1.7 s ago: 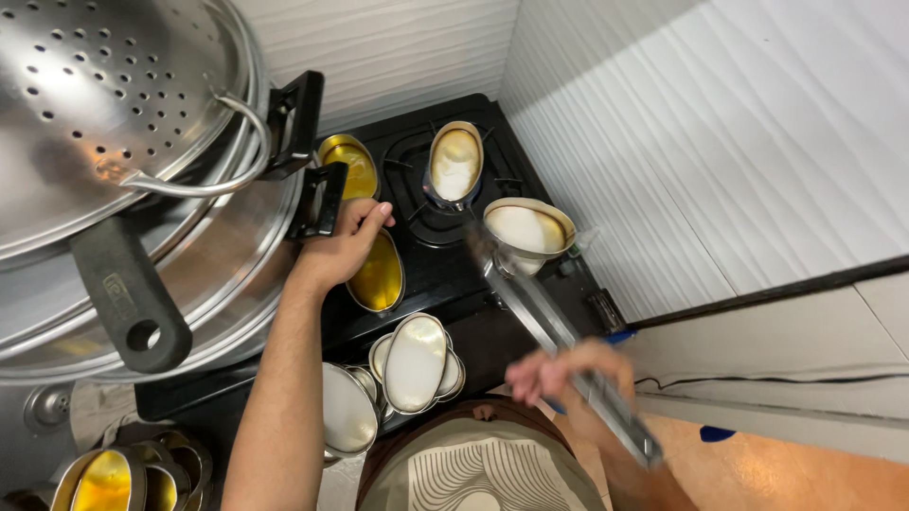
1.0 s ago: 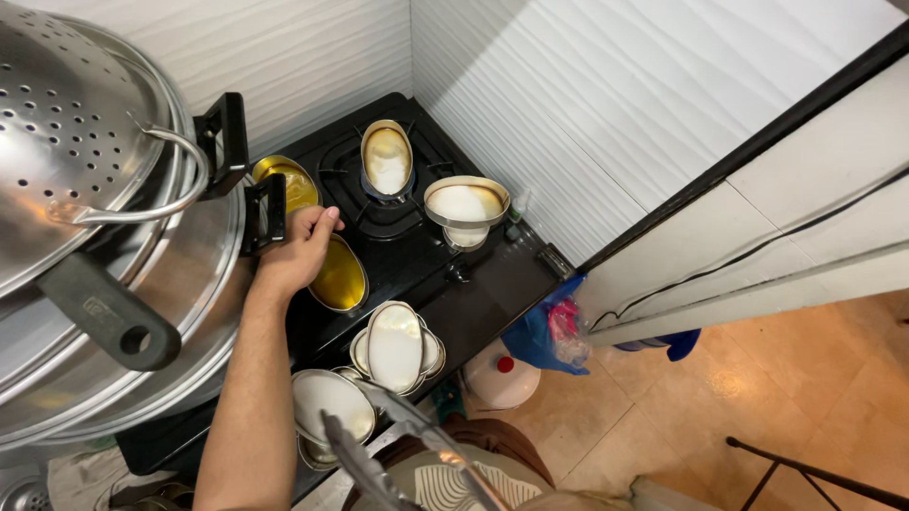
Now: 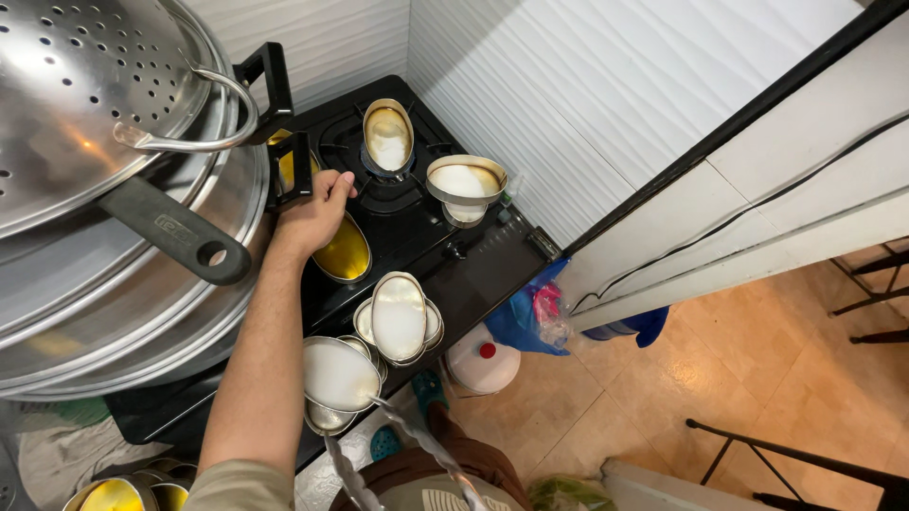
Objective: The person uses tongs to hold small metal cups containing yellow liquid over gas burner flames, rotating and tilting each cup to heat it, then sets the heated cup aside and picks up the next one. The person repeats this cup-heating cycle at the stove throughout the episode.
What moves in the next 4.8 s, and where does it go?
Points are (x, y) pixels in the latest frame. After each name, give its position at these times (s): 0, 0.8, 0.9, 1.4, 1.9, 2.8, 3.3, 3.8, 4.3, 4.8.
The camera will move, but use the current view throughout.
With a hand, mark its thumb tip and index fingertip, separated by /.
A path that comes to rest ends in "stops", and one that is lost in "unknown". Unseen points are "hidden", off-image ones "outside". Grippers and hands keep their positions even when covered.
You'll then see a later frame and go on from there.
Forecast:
stainless steel tongs: (412, 483) (549, 394) (569, 365) (599, 260) (583, 206) (568, 180) (569, 182) (566, 181) (561, 186) (530, 157)
right hand: (524, 491)/(494, 446) (609, 477)/(571, 425) (634, 444)/(596, 393) (646, 263)/(602, 242) (616, 218)/(592, 206) (613, 186)/(574, 187) (604, 187)/(574, 181) (596, 183)/(570, 179) (584, 188)/(570, 185) (531, 156)/(532, 149)

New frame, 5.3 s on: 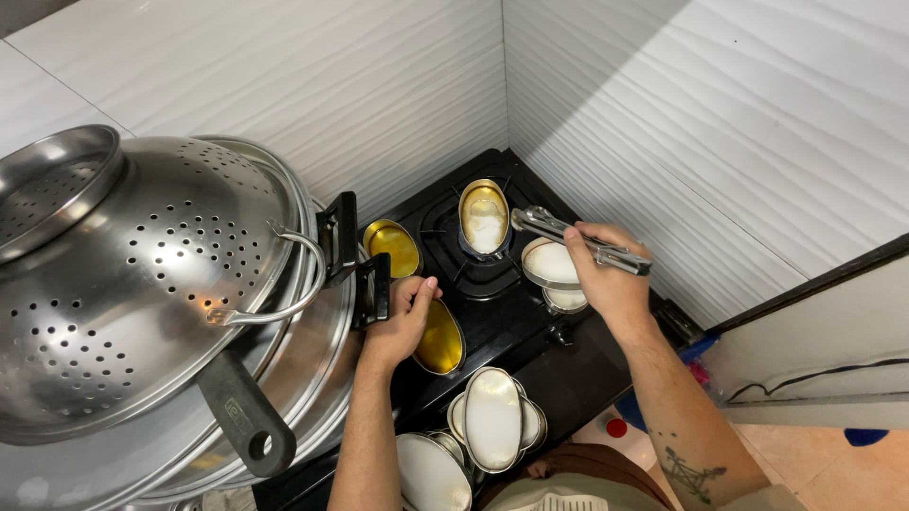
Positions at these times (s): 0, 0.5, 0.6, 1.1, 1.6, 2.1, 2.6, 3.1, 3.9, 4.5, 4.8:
stainless steel tongs: (575, 238) (549, 235) (547, 237) (537, 245) (531, 254) (545, 244) (573, 240) (582, 244) (551, 241) (555, 223) (564, 222)
right hand: (569, 231)/(575, 229) (538, 228)/(544, 227) (536, 227)/(541, 226) (528, 241)/(530, 235) (524, 252)/(524, 245) (535, 240)/(538, 231) (579, 232)/(575, 230) (580, 238)/(580, 238) (543, 228)/(547, 235) (552, 205)/(550, 222) (569, 201)/(561, 215)

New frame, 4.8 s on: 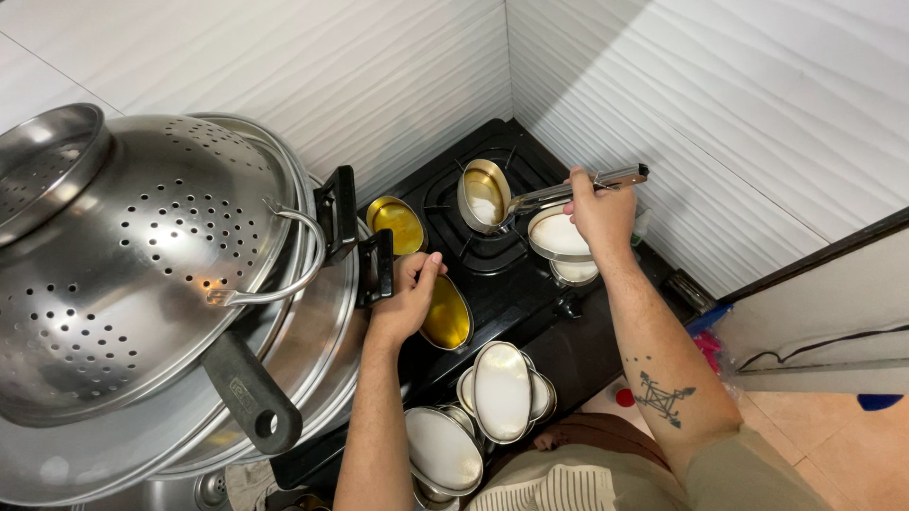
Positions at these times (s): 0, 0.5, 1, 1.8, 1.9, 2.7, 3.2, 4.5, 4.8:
stainless steel tongs: (571, 192) (581, 189) (579, 189) (544, 185) (533, 190) (520, 197) (557, 169) (538, 172) (548, 167)
oval metal cup with melting sugar: (484, 196) (487, 194) (484, 194) (472, 191) (471, 190) (475, 185) (480, 184) (493, 186) (499, 183)
right hand: (575, 169)/(568, 185) (586, 167)/(579, 185) (582, 168)/(577, 187) (531, 170)/(539, 184) (516, 183)/(521, 187) (503, 202)/(506, 192) (538, 169)/(542, 162) (518, 185)/(527, 178) (528, 178)/(530, 166)

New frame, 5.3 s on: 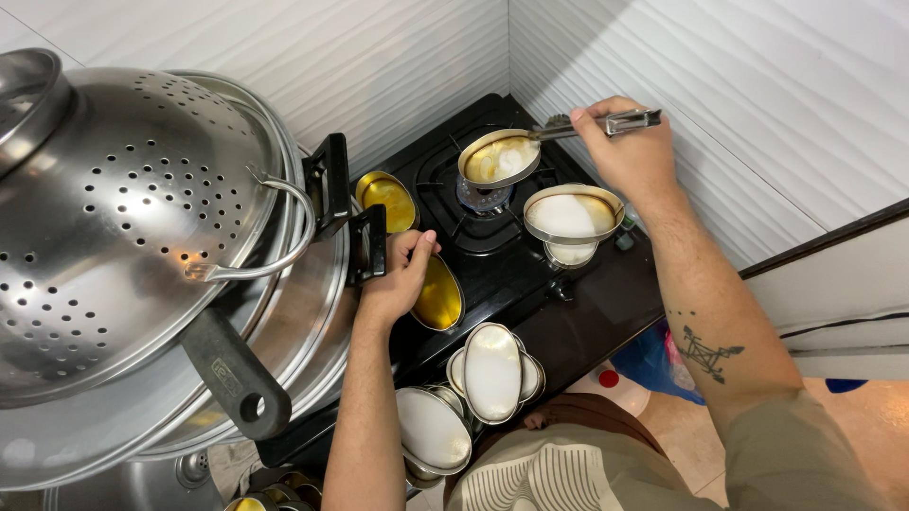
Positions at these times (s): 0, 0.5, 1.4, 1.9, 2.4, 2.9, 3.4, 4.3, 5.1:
stainless steel tongs: (594, 125) (570, 139) (508, 167) (513, 165) (571, 127) (570, 140) (547, 159) (560, 150) (616, 190)
oval metal cup with melting sugar: (498, 159) (498, 157) (476, 153) (479, 153) (479, 171) (478, 183) (478, 182) (486, 165) (488, 161)
right hand: (574, 115)/(585, 123) (548, 132)/(553, 133) (486, 164)/(495, 159) (496, 160)/(503, 161) (556, 117)/(562, 134) (557, 126)/(567, 143) (528, 168)/(525, 158) (534, 162)/(539, 144) (622, 182)/(618, 179)

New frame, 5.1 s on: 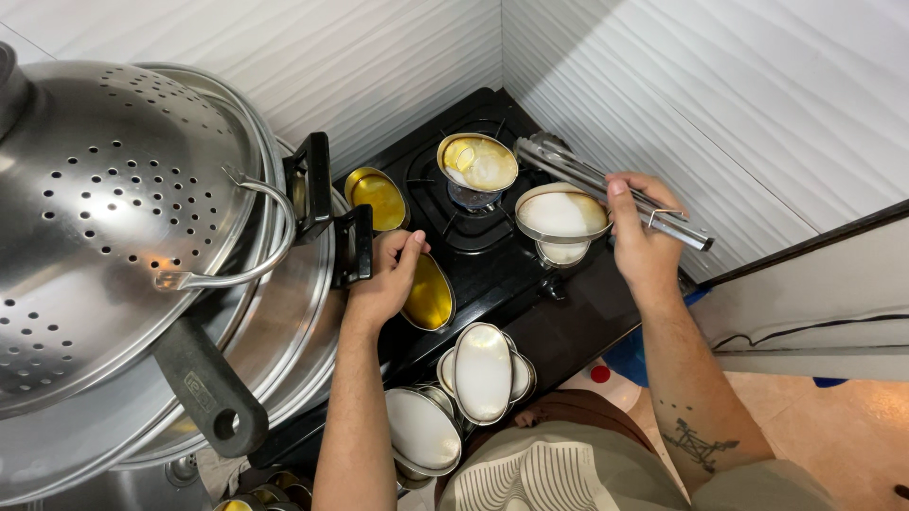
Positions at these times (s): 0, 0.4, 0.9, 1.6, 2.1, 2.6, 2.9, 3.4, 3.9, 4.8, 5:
stainless steel tongs: (608, 192) (558, 248) (529, 309) (534, 307) (532, 308) (531, 310) (528, 310) (568, 179) (546, 164) (548, 185) (565, 180)
oval metal cup with melting sugar: (477, 162) (477, 162) (477, 162) (477, 162) (477, 162) (477, 162) (477, 162) (477, 162) (477, 163) (461, 184) (462, 182)
right hand: (614, 184)/(610, 181) (553, 253)/(555, 239) (516, 323)/(517, 308) (522, 319)/(528, 299) (522, 321)/(526, 303) (522, 318)/(522, 301) (522, 320)/(519, 303) (552, 189)/(560, 170) (524, 173)/(527, 161) (538, 172)/(541, 179) (556, 168)/(561, 172)

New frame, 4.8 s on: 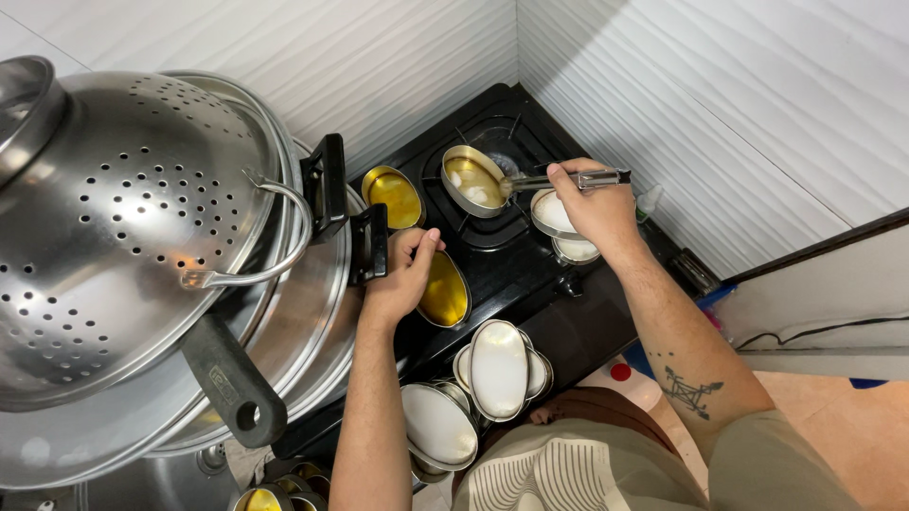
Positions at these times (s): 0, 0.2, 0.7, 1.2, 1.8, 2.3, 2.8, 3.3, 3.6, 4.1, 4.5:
stainless steel tongs: (562, 180) (580, 175) (615, 229) (579, 283) (579, 294) (572, 293) (578, 171) (555, 158) (556, 164) (547, 183) (553, 180)
oval metal cup with melting sugar: (474, 182) (476, 180) (476, 180) (476, 180) (476, 180) (476, 180) (476, 180) (474, 182) (469, 165) (482, 158) (486, 157)
right hand: (552, 168)/(556, 175) (570, 164)/(576, 168) (635, 216)/(613, 221) (581, 280)/(574, 275) (574, 290)/(570, 286) (566, 293)/(563, 287) (570, 167)/(574, 166) (540, 145)/(544, 152) (545, 160)/(547, 160) (538, 182)/(538, 175) (541, 175)/(545, 170)

